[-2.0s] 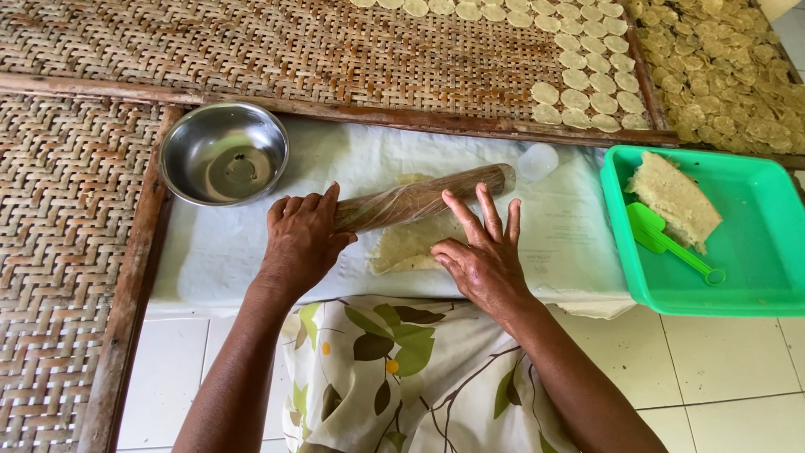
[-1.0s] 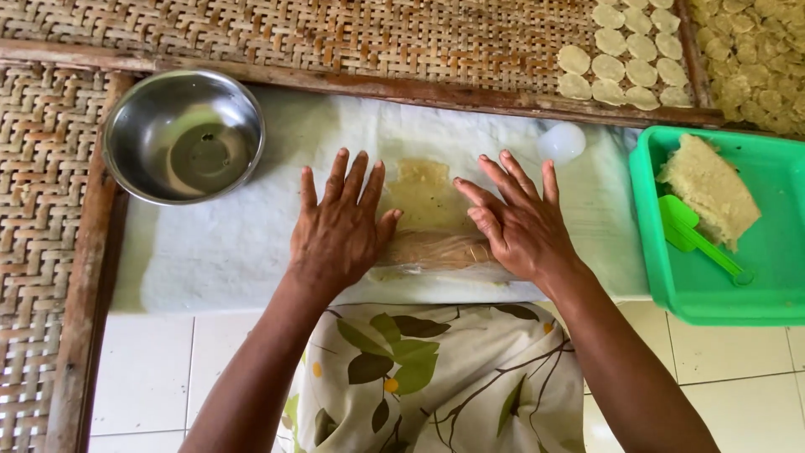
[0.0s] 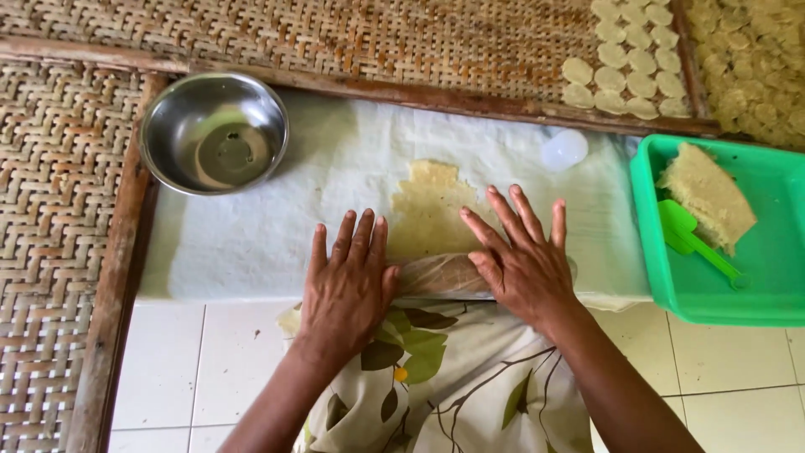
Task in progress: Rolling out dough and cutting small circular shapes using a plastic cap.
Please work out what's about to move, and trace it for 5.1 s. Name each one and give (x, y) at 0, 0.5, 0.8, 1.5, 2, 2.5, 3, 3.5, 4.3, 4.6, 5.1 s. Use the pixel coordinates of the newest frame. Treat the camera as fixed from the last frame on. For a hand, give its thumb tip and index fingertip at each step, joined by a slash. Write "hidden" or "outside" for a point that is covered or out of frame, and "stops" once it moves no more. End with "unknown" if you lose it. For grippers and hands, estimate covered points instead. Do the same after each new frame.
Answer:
plastic-wrapped wooden rolling pin: (443, 274) (439, 276) (438, 248) (444, 276) (446, 268) (438, 215) (437, 179) (439, 226) (437, 284) (440, 270) (433, 217)
left hand: (397, 271)/(381, 221) (394, 278)/(383, 225) (398, 221)/(389, 183) (399, 277)/(387, 225) (396, 288)/(395, 224) (405, 185)/(394, 134) (392, 110)/(395, 52) (393, 206)/(381, 164) (382, 307)/(374, 256) (388, 295)/(378, 236) (385, 191)/(375, 145)
right hand: (472, 251)/(465, 211) (478, 272)/(466, 224) (478, 206)/(466, 171) (467, 277)/(460, 229) (480, 291)/(480, 243) (480, 195)/(472, 155) (474, 131)/(464, 94) (471, 219)/(462, 177) (465, 327)/(476, 262) (468, 306)/(481, 240) (465, 194)/(463, 153)

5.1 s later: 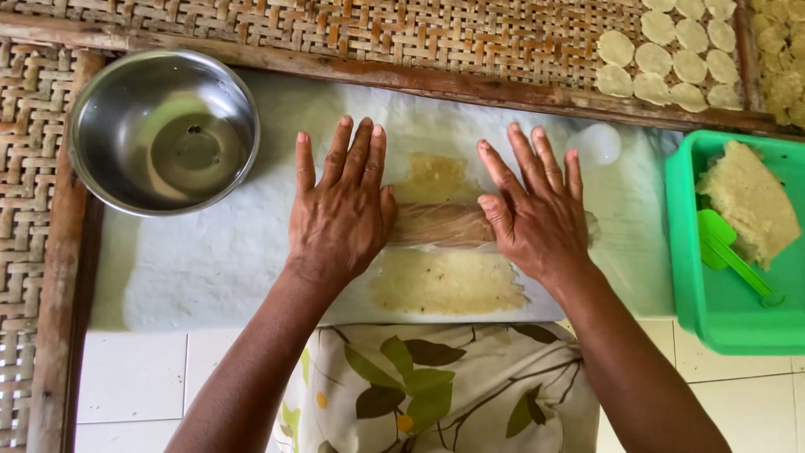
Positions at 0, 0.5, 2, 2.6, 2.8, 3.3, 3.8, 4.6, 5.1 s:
plastic-wrapped wooden rolling pin: (444, 224) (449, 186) (480, 363) (459, 230) (470, 260) (470, 356) (458, 211) (477, 298) (682, 401)
left hand: (389, 192)/(377, 132) (361, 128)/(388, 53) (416, 317)/(411, 247) (391, 144)/(398, 80) (396, 160)/(394, 87) (387, 328)/(398, 268) (412, 170)/(395, 106) (399, 233)/(396, 177) (398, 310)/(388, 241)
right hand: (484, 198)/(485, 146) (494, 127)/(494, 76) (494, 324)/(493, 265) (500, 171)/(495, 124) (510, 188)/(501, 137) (498, 322)/(493, 271) (487, 185)/(489, 138) (476, 274)/(483, 212) (597, 335)/(648, 294)

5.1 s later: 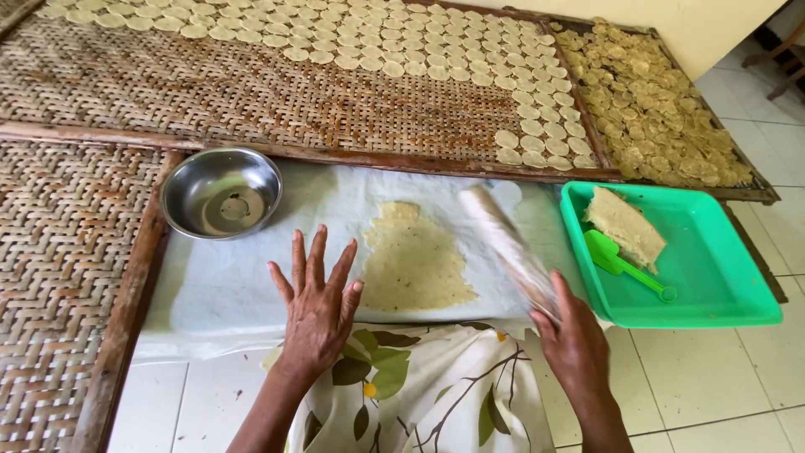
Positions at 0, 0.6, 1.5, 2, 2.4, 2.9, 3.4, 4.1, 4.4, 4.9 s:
plastic-wrapped wooden rolling pin: (516, 258) (527, 272) (500, 243) stops
small translucent white plastic cap: (504, 195) (504, 195) (490, 199) (406, 229) (392, 232) (386, 233) (384, 232) (386, 232) (388, 233) (428, 226)
left hand: (363, 285)/(353, 243) (430, 321)/(455, 287) (483, 298)/(490, 281) (489, 292)/(503, 265) (483, 287)/(498, 262) (479, 285)/(496, 259) (482, 285)/(494, 260) (485, 283)/(499, 256) (491, 283)/(502, 259) (511, 310)/(513, 301)
right hand: (532, 318)/(555, 273) (555, 291)/(572, 263) (492, 213)/(484, 183) (410, 245)/(392, 215) (396, 247)/(374, 221) (392, 249)/(367, 219) (392, 249)/(368, 219) (394, 247)/(373, 218) (397, 248)/(374, 218) (428, 239)/(417, 208)

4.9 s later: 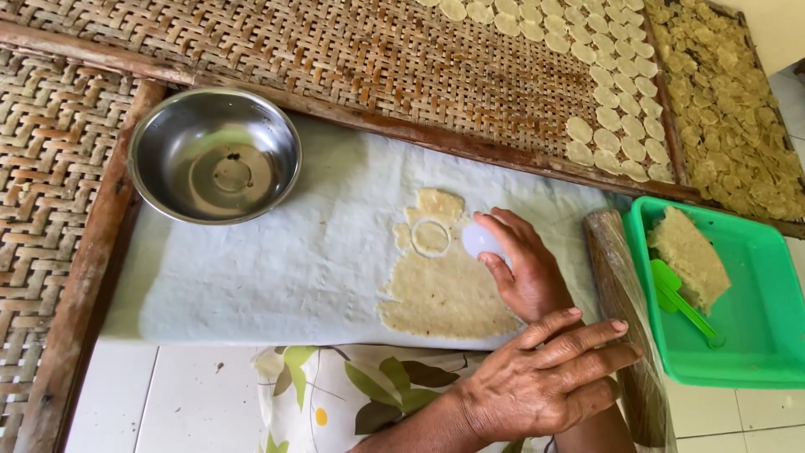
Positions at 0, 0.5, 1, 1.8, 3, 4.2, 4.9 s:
small translucent white plastic cap: (482, 239) (466, 242) (463, 242) (503, 229) (415, 272) (421, 278) (487, 252)
left hand: (604, 397)/(605, 384) (609, 396)/(611, 375) (598, 390)/(603, 376) (607, 419)/(615, 399) (618, 437)/(622, 406) (612, 438)/(638, 425) outside/(637, 436)
right hand: (483, 259)/(480, 219) (473, 262)/(462, 225) (471, 263)/(460, 224) (503, 245)/(510, 204) (424, 297)/(406, 256) (429, 306)/(413, 264) (489, 275)/(492, 227)

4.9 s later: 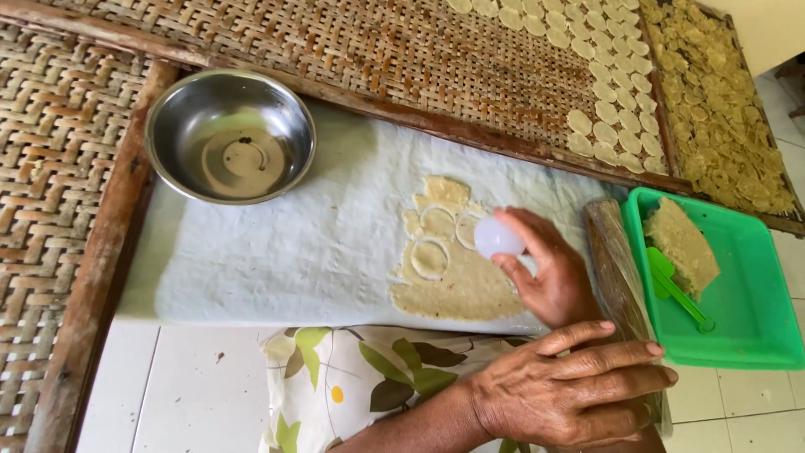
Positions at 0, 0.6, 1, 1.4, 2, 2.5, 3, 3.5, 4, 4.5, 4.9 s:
small translucent white plastic cap: (497, 238) (466, 262) (463, 260) (464, 267) (501, 254) (522, 267) (499, 299) (490, 296) (495, 294) (493, 294) (504, 296)
left hand: (632, 428)/(644, 410) (629, 422)/(634, 403) (628, 419)/(635, 400) (616, 413)/(634, 403) (617, 452)/(643, 438) outside/(668, 451) outside/(670, 444) outside/(667, 436) (364, 302)/(396, 286) (373, 299)/(391, 312) (368, 296)/(389, 309)
right hand: (497, 260)/(503, 213) (470, 287)/(464, 244) (469, 284)/(462, 241) (469, 291)/(462, 247) (500, 278)/(505, 232) (521, 290)/(525, 247) (501, 327)/(496, 282) (492, 321)/(485, 283) (503, 317)/(492, 272) (492, 311)/(487, 271) (504, 309)/(501, 265)

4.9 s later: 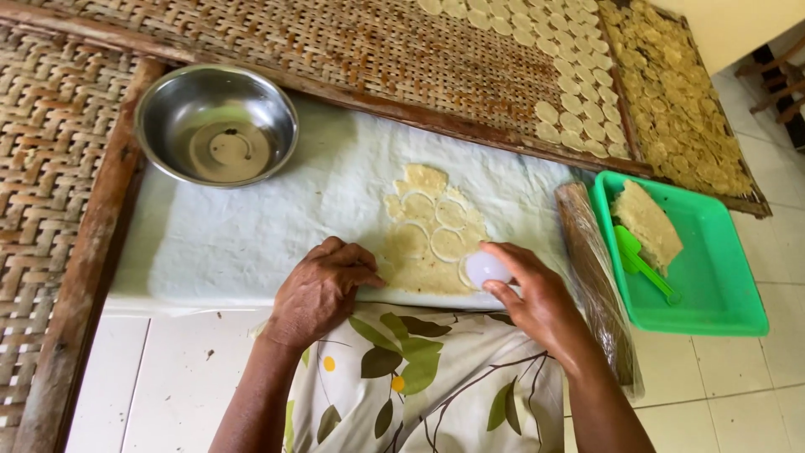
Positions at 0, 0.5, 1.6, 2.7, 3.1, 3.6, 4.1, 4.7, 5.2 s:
small translucent white plastic cap: (487, 268) (438, 264) (436, 264) (400, 265) (401, 263) (470, 223) (544, 244) (575, 255) (575, 255)
left hand: (361, 274)/(381, 286) (353, 279)/(374, 276) (359, 266)/(372, 284) (359, 264)/(371, 283) (360, 266)/(371, 285) (361, 270)/(373, 285) (372, 278)/(384, 292) (397, 305)/(400, 301) (445, 301)/(465, 303)
right hand: (487, 280)/(483, 240) (444, 287)/(432, 245) (439, 286)/(428, 245) (401, 286)/(390, 247) (402, 281)/(392, 240) (468, 240)/(476, 196) (532, 254)/(545, 209) (498, 301)/(492, 259) (478, 307)/(467, 281)

